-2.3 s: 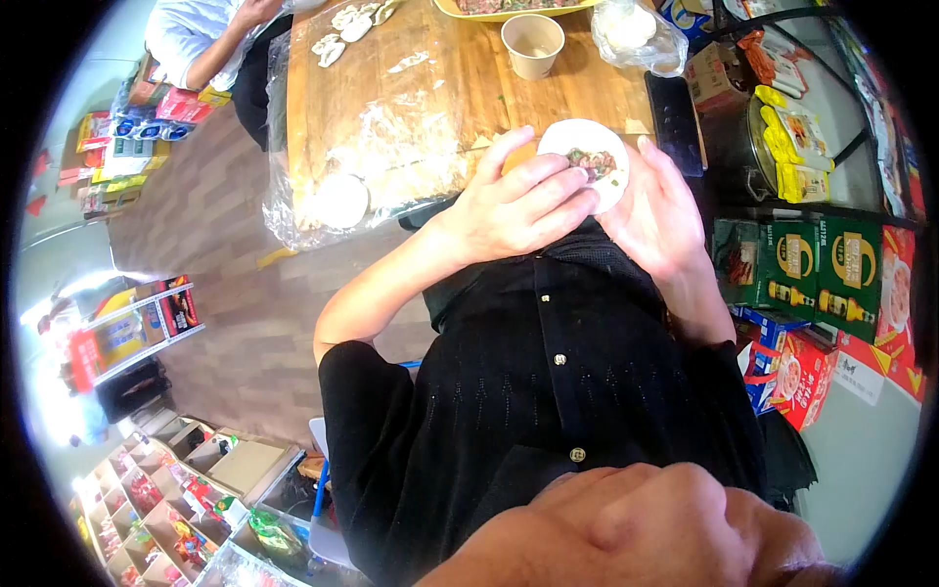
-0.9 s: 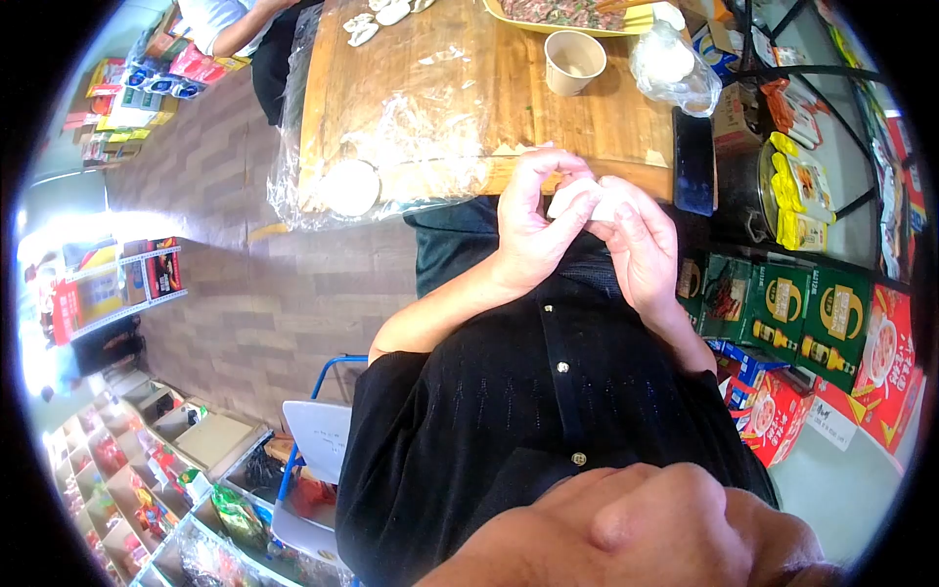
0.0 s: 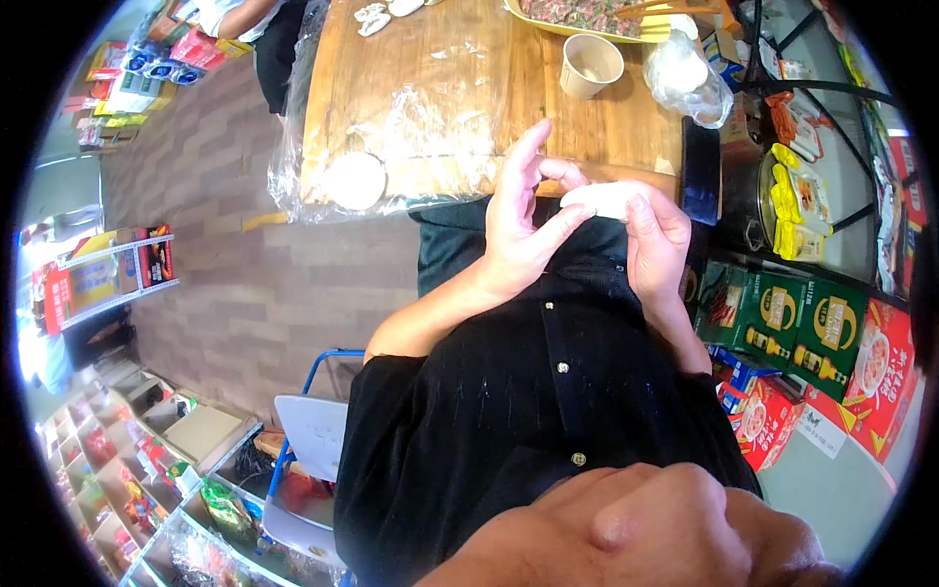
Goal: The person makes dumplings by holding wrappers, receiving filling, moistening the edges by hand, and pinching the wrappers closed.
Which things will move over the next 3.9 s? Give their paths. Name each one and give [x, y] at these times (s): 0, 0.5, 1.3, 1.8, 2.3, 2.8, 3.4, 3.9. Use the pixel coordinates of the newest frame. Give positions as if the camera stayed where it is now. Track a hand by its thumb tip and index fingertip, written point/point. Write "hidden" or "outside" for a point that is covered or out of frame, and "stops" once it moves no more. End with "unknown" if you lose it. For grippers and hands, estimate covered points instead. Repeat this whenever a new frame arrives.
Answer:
white filled dumpling: [602, 200] [573, 199] [518, 191] [519, 195] [520, 205] [525, 207] stops
left hand: [592, 215]/[541, 123] [544, 214]/[493, 126] [515, 204]/[517, 188] [541, 204]/[542, 190] [543, 206]/[543, 199] [545, 214]/[546, 210] [541, 214]/[538, 199] [537, 197]/[530, 192]
right hand: [632, 201]/[614, 183] [587, 203]/[584, 189] [558, 215]/[575, 154] [562, 206]/[577, 144] [557, 206]/[578, 150] [557, 214]/[570, 164] [554, 207]/[575, 149] [550, 213]/[563, 158]

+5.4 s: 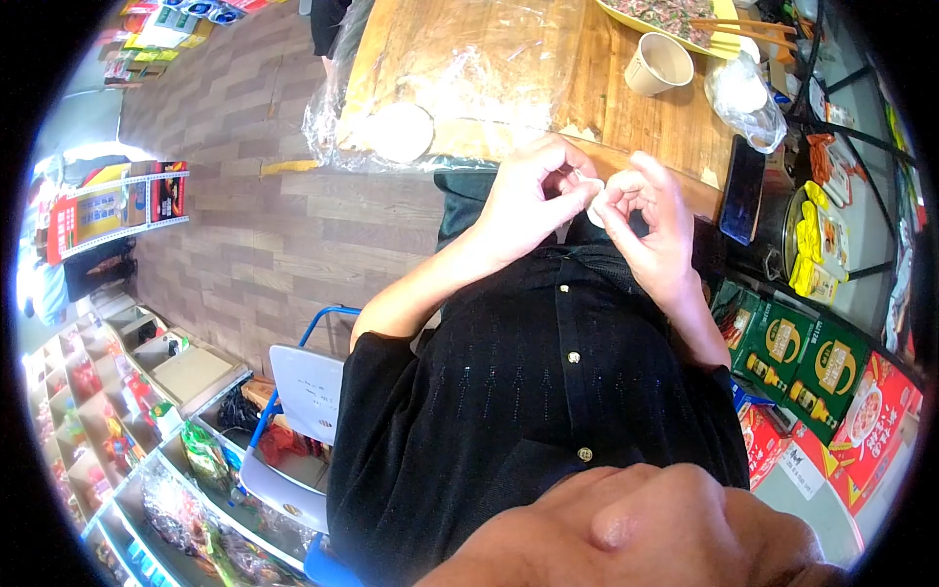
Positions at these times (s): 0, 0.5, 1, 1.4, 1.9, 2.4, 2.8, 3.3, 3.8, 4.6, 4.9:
white filled dumpling: [594, 198] [594, 198] [590, 206] [586, 202] [590, 174] [566, 156] [564, 144] [553, 132] [532, 118] outside outside
left hand: [592, 190]/[588, 177] [583, 198]/[584, 187] [580, 210]/[583, 194] [581, 200]/[575, 191] [579, 183]/[575, 164] [574, 172]/[578, 142] [556, 144]/[569, 123] [546, 133]/[557, 117] [543, 131]/[549, 105] outside outside
right hand: [600, 205]/[625, 153] [602, 198]/[630, 144] [597, 211]/[610, 160] [593, 213]/[580, 184] [600, 181]/[595, 137] [583, 178]/[564, 144] [591, 151]/[601, 101] [565, 135]/[574, 100] [595, 131]/[595, 95] [638, 146]/[635, 130] [641, 147]/[637, 132]

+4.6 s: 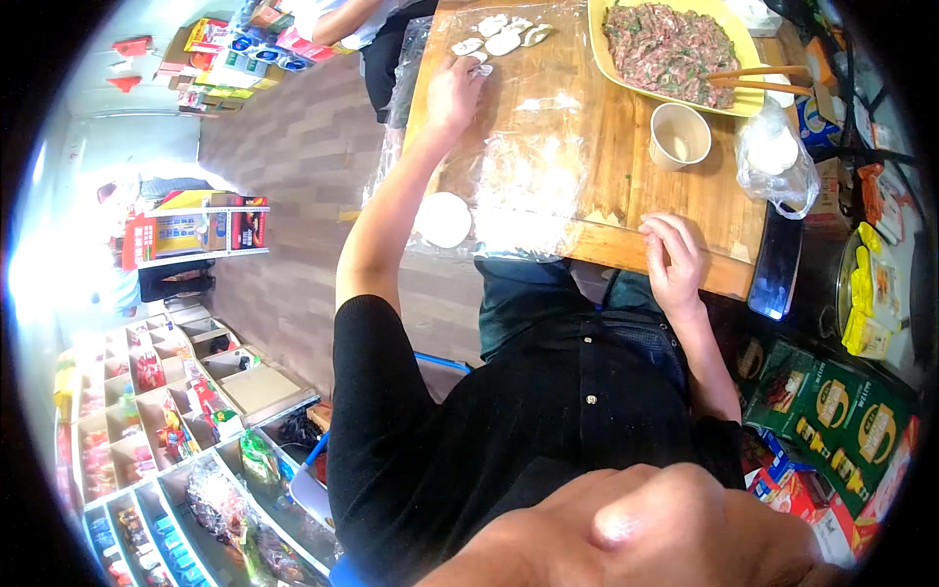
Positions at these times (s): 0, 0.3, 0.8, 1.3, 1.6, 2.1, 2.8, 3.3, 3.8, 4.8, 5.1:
round white dumpling wrapper: [443, 220] [443, 220] [443, 220] [443, 220] [443, 220] [452, 221] [448, 215] [446, 216] [454, 262] [571, 319] [602, 311]
left hand: [480, 76]/[478, 66] [478, 71]/[473, 61] [471, 74]/[469, 63] [453, 185]/[452, 176] [400, 222]/[402, 214] [460, 244]/[451, 230] [457, 252]/[458, 234] [445, 244]/[444, 237] [444, 273]/[448, 260] [547, 303]/[577, 294] [587, 303]/[615, 291]
right hand: [653, 234]/[648, 219] [656, 234]/[650, 220] [656, 232]/[651, 220] [657, 235]/[650, 225] [658, 231]/[647, 222] [662, 230]/[651, 221] [662, 233]/[652, 226] [663, 234]/[653, 225] [531, 276]/[524, 236] [565, 307]/[577, 299] [718, 177]/[718, 156]

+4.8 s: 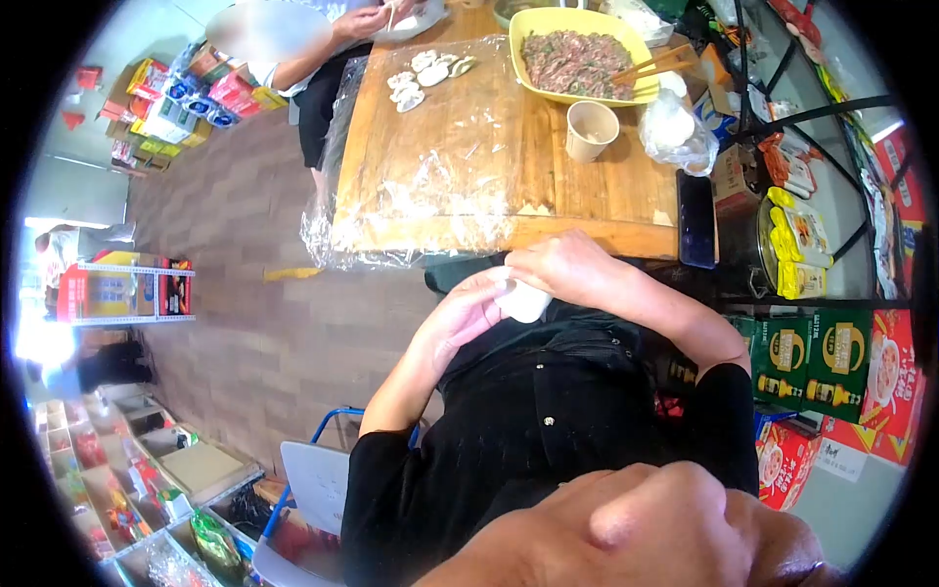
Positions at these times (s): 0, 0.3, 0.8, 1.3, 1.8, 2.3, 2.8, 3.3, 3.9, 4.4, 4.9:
round white dumpling wrapper: [524, 298] [551, 283] [543, 260] [548, 243] [548, 240] [546, 235] [546, 233] [545, 174] [546, 201] [543, 205] [551, 211]
pair of wooden chopsticks: [653, 66] [653, 66] [649, 60] [617, 53] [607, 55] [625, 57] [623, 60] [634, 120] [660, 157] [643, 154] [635, 149]
left hand: [500, 279]/[525, 271] [539, 268]/[560, 260] [517, 234]/[547, 232] [521, 217]/[551, 222] [519, 212]/[549, 218] [524, 208]/[549, 212] [521, 206]/[548, 210] [489, 137]/[538, 140] [476, 162]/[542, 170] [477, 163]/[543, 175] [485, 169]/[550, 178]
right hand: [519, 276]/[527, 269] [630, 136]/[627, 125] [633, 49]/[627, 52] [612, 43]/[606, 40] [602, 43]/[596, 40] [626, 42]/[618, 43] [629, 43]/[618, 44] [679, 91]/[656, 94] [711, 139]/[694, 103] [698, 160]/[672, 101] [697, 144]/[671, 129]

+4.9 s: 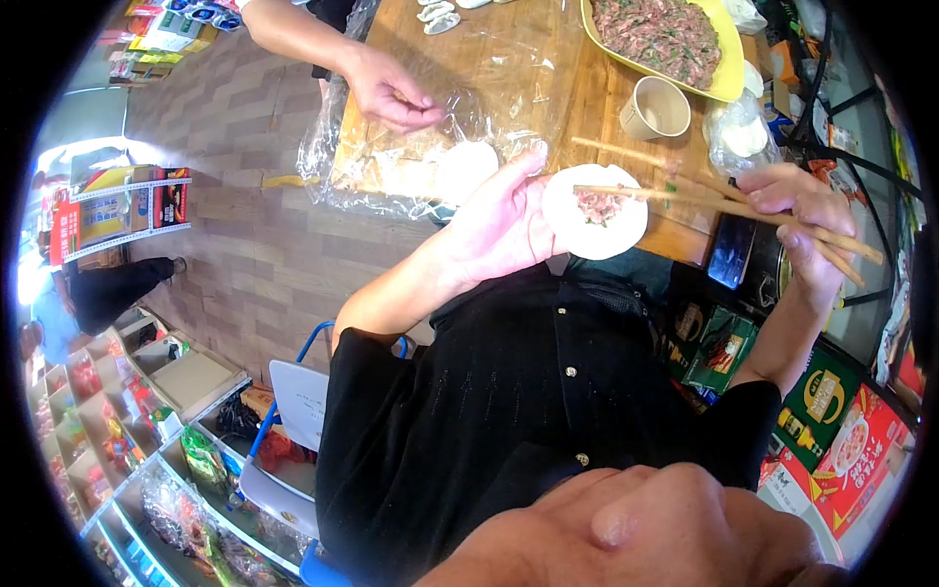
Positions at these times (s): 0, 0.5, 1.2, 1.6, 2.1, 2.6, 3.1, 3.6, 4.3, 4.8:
round white dumpling wrapper: [594, 211] [592, 200] [583, 193] [582, 191] [589, 188] [610, 184] [599, 169] [602, 206] [610, 219] [608, 219]
pair of wooden chopsticks: [722, 198] [741, 166] [701, 47] [722, 50] [729, 52] [710, 62] [732, 119] [730, 253] [729, 229] [777, 190]
left hand: [527, 145]/[605, 179] [528, 142]/[600, 167] [528, 145]/[586, 162] [533, 145]/[585, 163] [539, 143]/[590, 159] [568, 136]/[614, 155] [539, 119]/[595, 131] [541, 146]/[611, 173] [553, 163]/[616, 185] [547, 164]/[615, 186]
right hand: [796, 246]/[777, 211] [807, 207]/[785, 179] [698, 49]/[691, 44] [735, 50]/[720, 42] [753, 56]/[735, 45] [717, 57]/[704, 49] [796, 137]/[779, 118] [766, 262]/[750, 224] [784, 219]/[762, 204] [827, 188]/[808, 164]

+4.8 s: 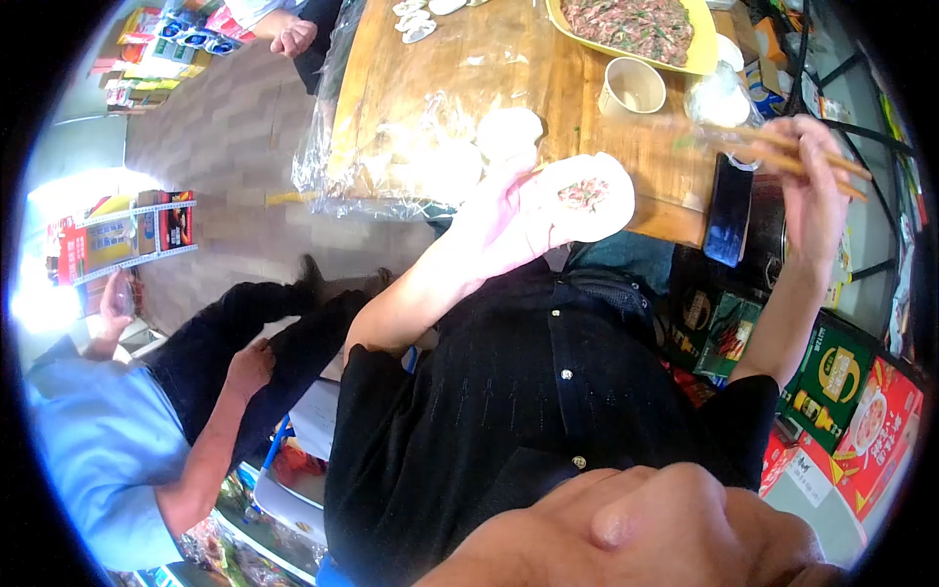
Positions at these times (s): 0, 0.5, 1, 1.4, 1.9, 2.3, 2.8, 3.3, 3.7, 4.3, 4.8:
round white dumpling wrapper: [585, 198] [593, 217] [639, 249] [650, 249] [671, 263] [683, 259] [679, 259] [682, 245] [674, 236] [685, 238] [689, 244]
pair of wooden chopsticks: [751, 144] [725, 48] [743, 71] [743, 71] [743, 71] hidden hidden hidden hidden hidden hidden
left hand: [519, 150]/[589, 164] [535, 171]/[593, 182] [619, 207]/[651, 223] [667, 242]/[663, 195] [666, 128]/[624, 110] [682, 123]/[658, 99] [667, 269]/[684, 230] [635, 301]/[661, 259] [647, 316]/[674, 267] [670, 131]/[642, 105] [692, 141]/[678, 110]
right hand: [809, 140]/[785, 119] [715, 33]/[708, 25] [703, 217]/[645, 206] [692, 247]/[657, 226] [704, 274]/[675, 234] [720, 273]/[694, 235] [721, 270]/[677, 231] [739, 247]/[688, 216] [728, 236]/[687, 210] [742, 247]/[692, 215] unknown

